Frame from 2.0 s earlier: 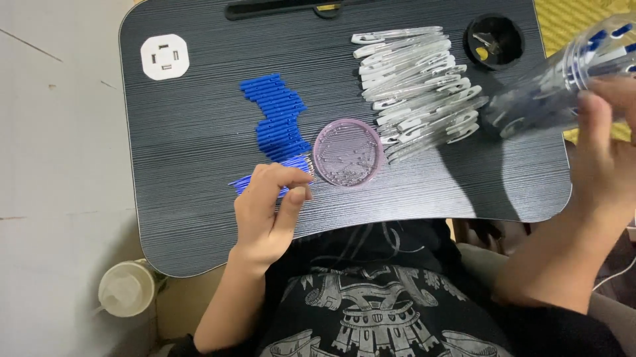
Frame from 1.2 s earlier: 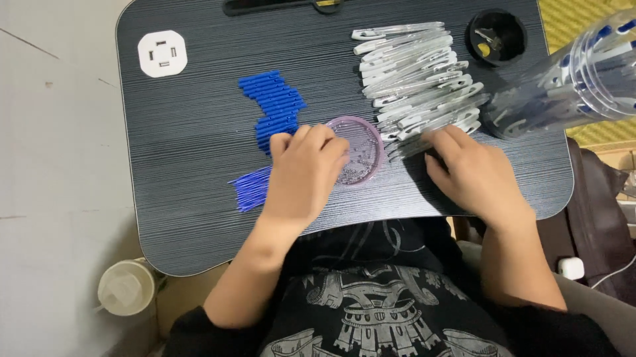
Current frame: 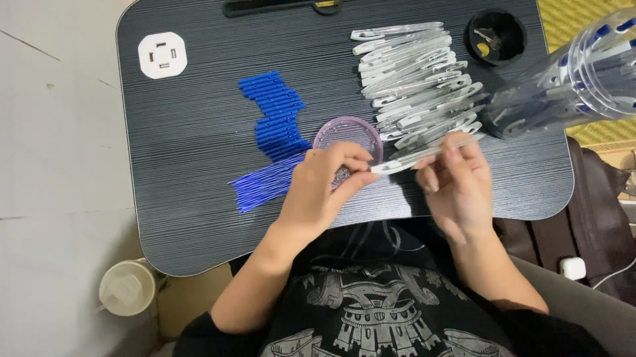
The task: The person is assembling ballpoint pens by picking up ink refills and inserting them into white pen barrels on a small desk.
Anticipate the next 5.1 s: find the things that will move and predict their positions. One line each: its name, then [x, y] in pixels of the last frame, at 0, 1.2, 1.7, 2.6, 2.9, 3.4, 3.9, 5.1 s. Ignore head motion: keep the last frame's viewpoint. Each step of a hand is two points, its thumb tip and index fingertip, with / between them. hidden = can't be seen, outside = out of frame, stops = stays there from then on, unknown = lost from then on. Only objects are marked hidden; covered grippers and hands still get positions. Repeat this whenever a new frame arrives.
white and clear pen barrel: [425, 154] [424, 156] [416, 142] [385, 169] [398, 162] [398, 160] [403, 158] [388, 184]
thin blue ink refill: hidden hidden [271, 171] [375, 173] [403, 160] [406, 158] [411, 157] [398, 182]
blue plastic pen plug: hidden hidden hidden hidden [287, 151] [293, 151] [331, 169] [345, 193]
left hand: [378, 173]/[372, 162] [267, 180]/[255, 182] [259, 174]/[251, 183] [311, 183]/[305, 156] [281, 158]/[277, 154] [286, 159]/[282, 159] [313, 179]/[316, 173] [325, 202]/[323, 194]
right hand: [453, 146]/[447, 146] [449, 141]/[436, 142] [452, 142]/[440, 141] [412, 158]/[400, 154] [423, 152]/[412, 149] [428, 150]/[415, 146] [437, 152]/[428, 150] [405, 180]/[409, 183]

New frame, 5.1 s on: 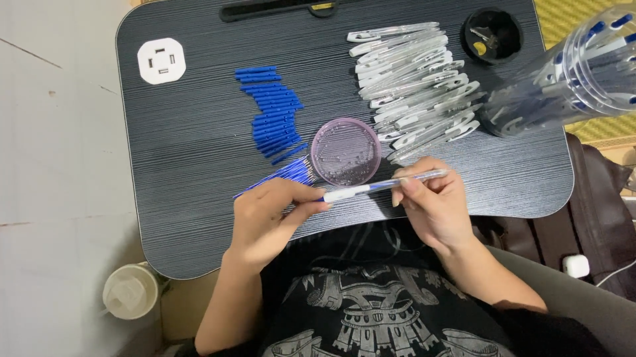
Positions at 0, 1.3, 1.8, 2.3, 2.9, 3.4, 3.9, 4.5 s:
white and clear pen barrel: [386, 184] [400, 194] hidden hidden hidden hidden hidden hidden
white and clear pen barrel: hidden hidden hidden hidden [436, 163] [473, 153] [436, 151] [432, 141]
thin blue ink refill: [396, 182] [412, 194] hidden hidden hidden hidden hidden hidden
left hand: [323, 203]/[321, 196] [320, 200]/[323, 199] [306, 201]/[305, 184] [310, 197]/[307, 184] [327, 164]/[326, 161] [347, 161]/[343, 157] [356, 166]/[351, 153] [317, 180]/[311, 162]
right hand: [403, 180]/[407, 183] [457, 192]/[445, 188] [603, 109]/[580, 104] unknown

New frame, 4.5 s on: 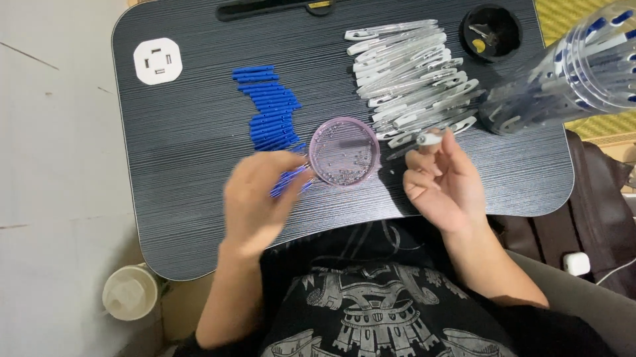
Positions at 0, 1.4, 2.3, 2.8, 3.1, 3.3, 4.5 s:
white and clear pen barrel: [431, 139] [390, 167] [402, 149] [401, 142] [415, 140] [409, 150] [378, 186]
thin blue ink refill: hidden [332, 182] [408, 148] [410, 142] [425, 141] [419, 150] [390, 185]
blue plastic pen plug: [253, 68] [253, 68] [256, 66] [260, 68] [320, 130] [331, 149] [336, 186]
left hand: [316, 179]/[309, 160] [303, 186]/[303, 186] [249, 68]/[245, 61] [260, 76]/[253, 71] [319, 140]/[312, 132] [331, 161]/[322, 149] [312, 174]/[311, 205]
right hand: [449, 133]/[441, 132] [411, 161]/[411, 158] [426, 148]/[416, 141] [435, 144]/[428, 134] [442, 144]/[440, 138] [435, 151]/[431, 145] [415, 186]/[414, 187]

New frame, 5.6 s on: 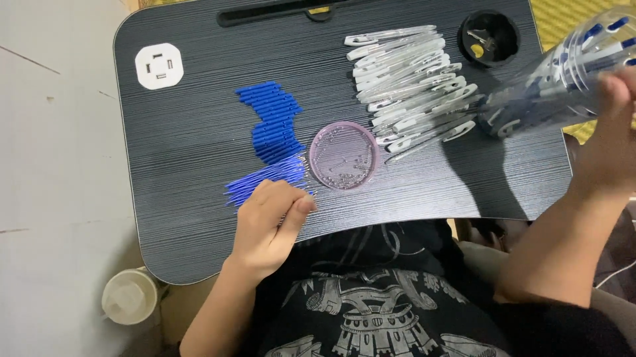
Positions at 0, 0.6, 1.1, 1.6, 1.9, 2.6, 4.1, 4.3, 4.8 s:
white and clear pen barrel: [422, 147] [422, 147] [441, 162] [425, 157] [383, 168] [421, 156] [411, 159] stops
left hand: [313, 202]/[313, 207] [318, 195]/[315, 198] [336, 167]/[331, 168] [359, 180]/[359, 178] [356, 190]/[342, 173] [261, 177]/[254, 184] [272, 183]/[262, 188] [276, 186]/[263, 187] [282, 192]/[267, 186]
right hand: [612, 78]/[605, 74] [518, 137]/[527, 126] [427, 164]/[427, 157] [460, 141]/[450, 146] [420, 151]/[411, 150] [432, 138]/[425, 146] [431, 140]/[416, 143] stops

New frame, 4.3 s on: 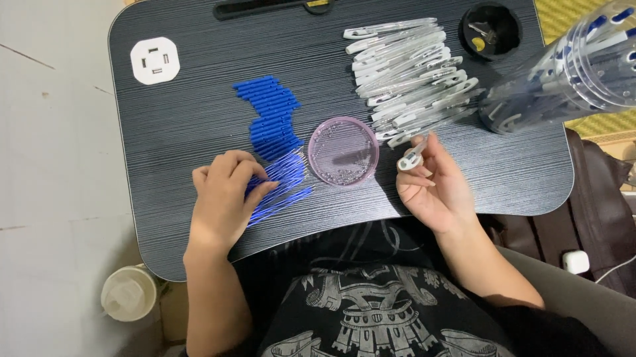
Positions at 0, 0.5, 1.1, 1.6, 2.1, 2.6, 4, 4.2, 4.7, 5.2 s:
white and clear pen barrel: [413, 156] [412, 156] [410, 156] [410, 156] [410, 157] [396, 156] [401, 156] [401, 156] [398, 159] [400, 162]
thin blue ink refill: hidden hidden hidden hidden hidden [308, 181] [407, 153] [407, 153] [407, 157] [409, 160]
blue plastic pen plug: hidden hidden hidden hidden hidden hidden [283, 151] [286, 154] [319, 173] [323, 177]
left hand: [276, 183]/[263, 183] [282, 189]/[267, 183] [280, 182]/[267, 180] [278, 180]/[263, 184] [274, 176]/[263, 184] [289, 191]/[293, 189] [273, 155]/[273, 156] [280, 159]/[271, 160] [300, 184]/[304, 180] [300, 187]/[306, 184]
right hand: [435, 135]/[418, 138] [434, 134]/[417, 137] [434, 134]/[414, 136] [434, 135]/[414, 137] [434, 135]/[415, 137] [434, 141]/[419, 141] [428, 142]/[413, 138] [428, 143]/[412, 139] [434, 149]/[425, 147] [435, 149]/[427, 152]

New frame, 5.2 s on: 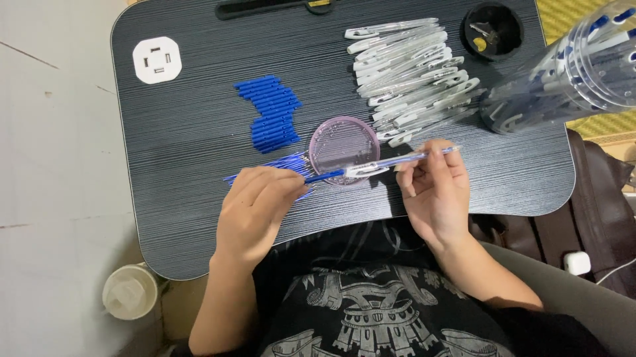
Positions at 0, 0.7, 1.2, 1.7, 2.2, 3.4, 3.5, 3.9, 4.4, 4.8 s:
white and clear pen barrel: [401, 161] [376, 189] [367, 195] [419, 195] hidden hidden hidden hidden hidden hidden
white and clear pen barrel: hidden [429, 131] [429, 131] [429, 131] [429, 131] [425, 146] [421, 155] [414, 137] [409, 139] [411, 147]
thin blue ink refill: [410, 159] [386, 187] [379, 194] [435, 192] hidden hidden hidden hidden hidden hidden
blue plastic pen plug: [324, 176] [339, 194] [333, 196] [360, 205] hidden hidden hidden hidden hidden hidden
left hand: [301, 185]/[307, 183] [316, 194]/[320, 191] [309, 191]/[315, 191] [313, 206]/[315, 188] [292, 205]/[290, 189] [314, 189]/[319, 184] [329, 186]/[331, 181] [363, 177]/[364, 150] [369, 188]/[354, 163] [364, 188]/[348, 175]
right hand: [437, 148]/[428, 151] [430, 166]/[417, 201] [405, 198]/[408, 190] [463, 187]/[466, 184] [630, 127]/[607, 121] [420, 162]/[417, 140] [421, 164]/[417, 147] [418, 141]/[405, 127] [415, 144]/[396, 114] [412, 147]/[396, 121]

